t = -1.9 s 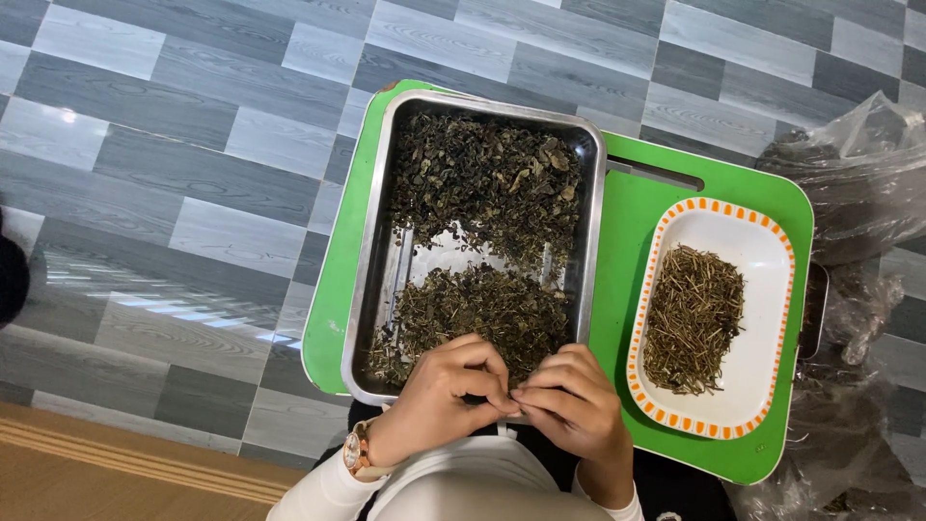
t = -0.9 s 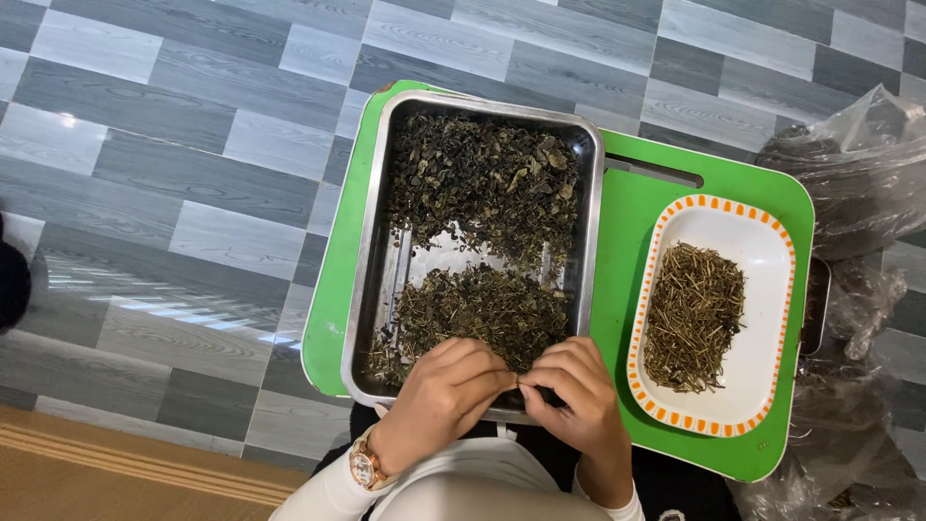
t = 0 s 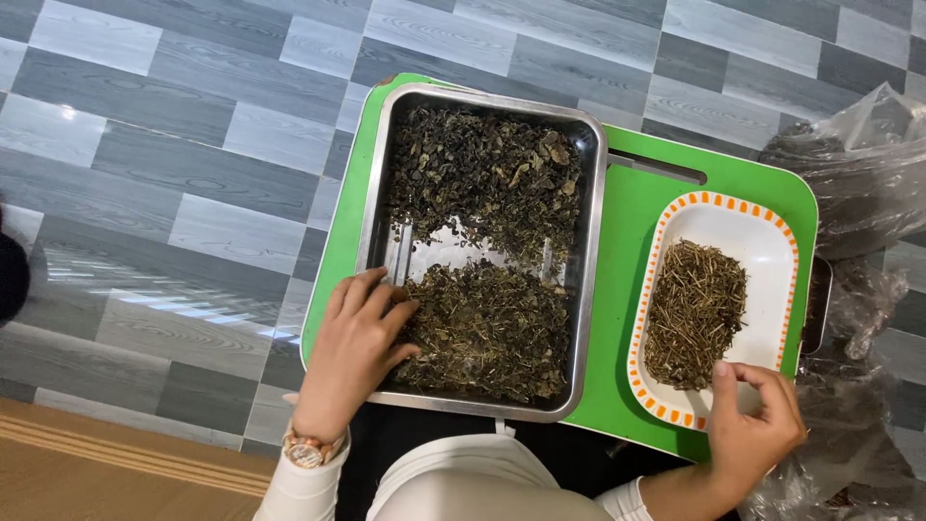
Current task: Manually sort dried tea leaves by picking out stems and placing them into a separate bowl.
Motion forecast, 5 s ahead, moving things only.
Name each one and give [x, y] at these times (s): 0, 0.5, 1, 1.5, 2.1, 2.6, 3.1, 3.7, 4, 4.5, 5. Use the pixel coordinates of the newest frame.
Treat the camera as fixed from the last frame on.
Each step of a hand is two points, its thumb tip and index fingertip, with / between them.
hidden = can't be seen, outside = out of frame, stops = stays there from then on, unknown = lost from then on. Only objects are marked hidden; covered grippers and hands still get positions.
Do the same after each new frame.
left hand: [416, 352]/[414, 300] [446, 350]/[455, 321] [383, 376]/[381, 347] [440, 352]/[451, 356] [487, 363]/[479, 348] [476, 348]/[481, 353] [449, 329]/[449, 317] [465, 341]/[467, 329] [489, 354]/[489, 342] [481, 347]/[479, 339] [479, 345]/[479, 336]
right hand: [724, 360]/[729, 371] [690, 348]/[691, 359] [686, 350]/[686, 357] [670, 350]/[670, 351] [669, 351]/[669, 352] [613, 367]/[620, 359] [479, 361]/[482, 341] [522, 343]/[521, 334] [523, 350]/[524, 345] [518, 347]/[515, 341] [498, 360]/[504, 354]

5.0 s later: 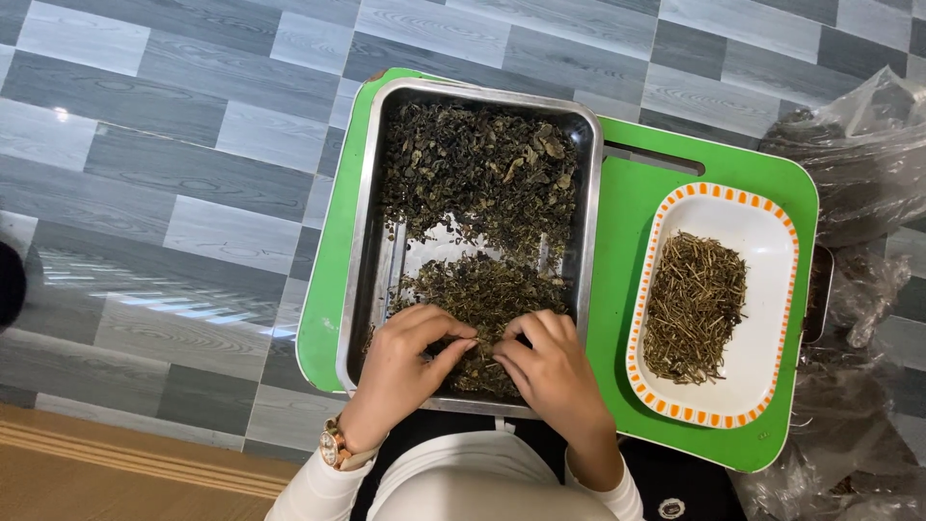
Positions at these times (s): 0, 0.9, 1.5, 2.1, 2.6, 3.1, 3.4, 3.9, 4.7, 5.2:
left hand: [473, 343]/[473, 334] [501, 368]/[503, 358] [498, 364]/[498, 361] [448, 338]/[456, 329] [479, 347]/[499, 321] [488, 341]/[488, 345] [463, 336]/[473, 335] [488, 336]/[482, 333] [482, 357]/[481, 355] [497, 360]/[491, 353]
right hand: [493, 357]/[499, 351] [501, 366]/[510, 358] [499, 366]/[505, 364] [526, 359]/[529, 348] [703, 324]/[716, 325] [588, 354]/[597, 347] [524, 366]/[528, 351] [540, 351]/[539, 347] [520, 370]/[513, 355] [499, 366]/[504, 351]

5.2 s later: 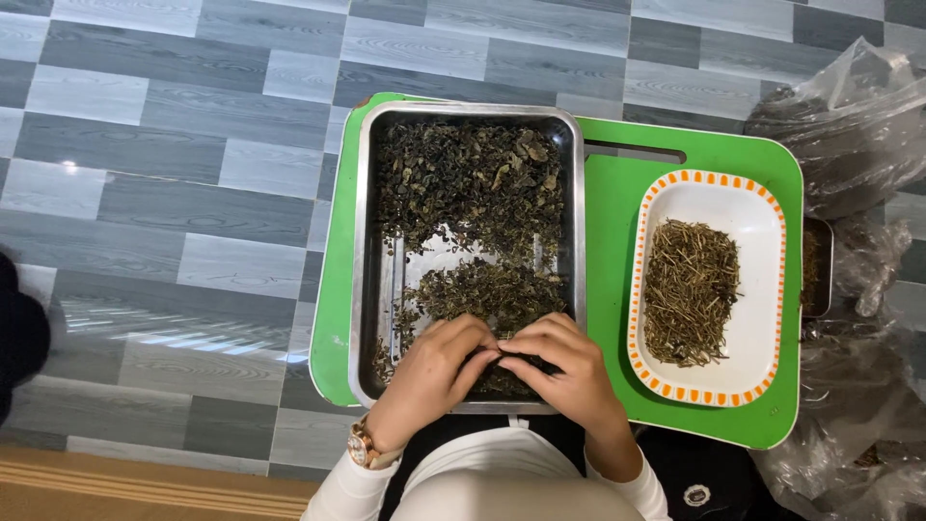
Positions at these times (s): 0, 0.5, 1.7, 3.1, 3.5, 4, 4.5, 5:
thin dried tea stem: hidden hidden hidden [485, 357] [549, 327] [546, 327] hidden hidden
left hand: [497, 355]/[491, 349] [488, 353]/[492, 349] [440, 335]/[443, 308] [483, 362]/[470, 355] [412, 315]/[404, 310] [411, 307]/[414, 306] [423, 325]/[423, 324] [499, 369]/[499, 368]
right hand: [499, 360]/[502, 345] [498, 350]/[494, 345] [611, 324]/[629, 308] [493, 358]/[495, 355] [553, 332]/[559, 329] [551, 330]/[556, 330] [681, 311]/[684, 309] [505, 377]/[514, 361]

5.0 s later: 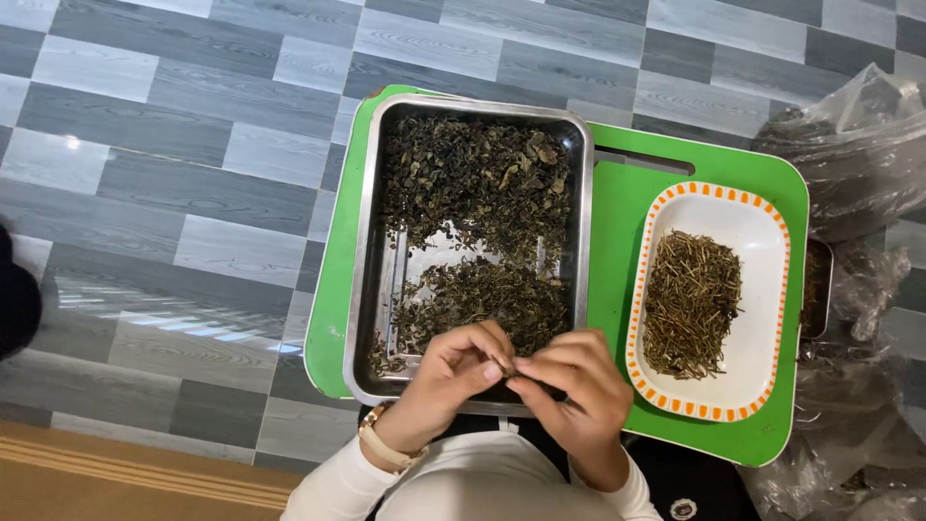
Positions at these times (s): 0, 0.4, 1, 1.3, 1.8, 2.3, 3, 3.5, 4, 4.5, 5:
small dried tea sprig: [508, 369] [518, 369] [504, 362] [532, 335] [528, 335] [524, 331] hidden hidden hidden hidden hidden
left hand: [503, 368]/[503, 367] [515, 367]/[517, 368] [500, 369]/[505, 367] [405, 322]/[401, 308] [404, 304]/[406, 306] [420, 309]/[414, 304] [495, 355]/[483, 351] [489, 356]/[483, 354] stops
right hand: [508, 377]/[519, 361] [525, 375]/[527, 367] [506, 364]/[507, 359] [544, 342]/[544, 340] [539, 338]/[537, 337] [530, 332]/[530, 335] [501, 356]/[500, 347] [498, 366]/[500, 360] [500, 361]/[501, 356] stops

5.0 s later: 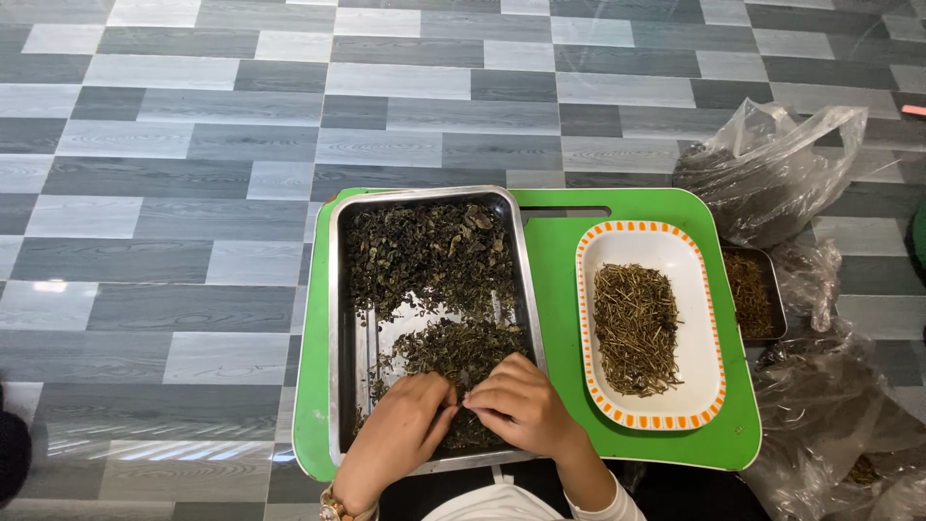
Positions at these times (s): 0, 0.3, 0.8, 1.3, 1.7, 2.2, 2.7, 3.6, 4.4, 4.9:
steel tray of tea leaves: [434, 326] [434, 326] [434, 326] [434, 326] [431, 324] [467, 316] stops
left hand: [455, 410]/[451, 409] [452, 412]/[450, 408] [461, 409]/[449, 405] [331, 349]/[330, 333] [339, 340]/[327, 306] [375, 332]/[375, 303] [462, 318]/[468, 277] [506, 381]/[504, 374] [490, 350]/[492, 351] [489, 365]/[492, 366]
right hand: [465, 404]/[466, 403] [468, 403]/[466, 402] [469, 401]/[469, 402] [632, 360]/[635, 353] [686, 363]/[714, 339] [712, 374]/[727, 345] [526, 390]/[524, 379] [511, 380]/[509, 374] [490, 394]/[493, 389] [508, 382]/[505, 378]

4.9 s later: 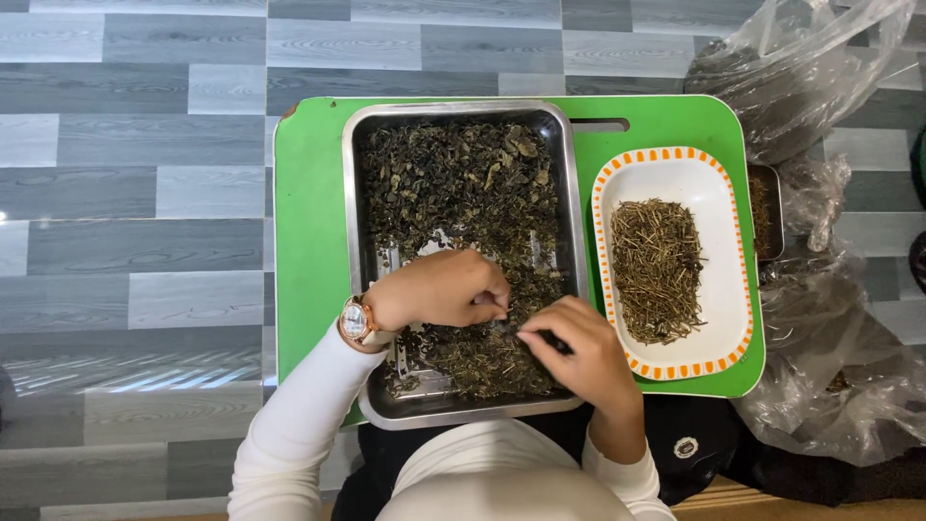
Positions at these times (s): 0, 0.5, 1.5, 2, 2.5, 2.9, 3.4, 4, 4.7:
left hand: [501, 318]/[503, 317] [512, 328]/[511, 325] [421, 274]/[420, 273] [432, 278]/[428, 279] [502, 349]/[497, 343] [503, 351]/[498, 345] [490, 332]/[484, 331] [465, 308]/[482, 314] [469, 311]/[485, 310]
right hand: [521, 334]/[518, 331] [518, 327]/[514, 322] [650, 300]/[665, 287] [593, 310]/[596, 300] [500, 355]/[505, 348] [503, 347]/[506, 348] [625, 288]/[632, 293] [463, 381]/[461, 349] [497, 344]/[495, 343]

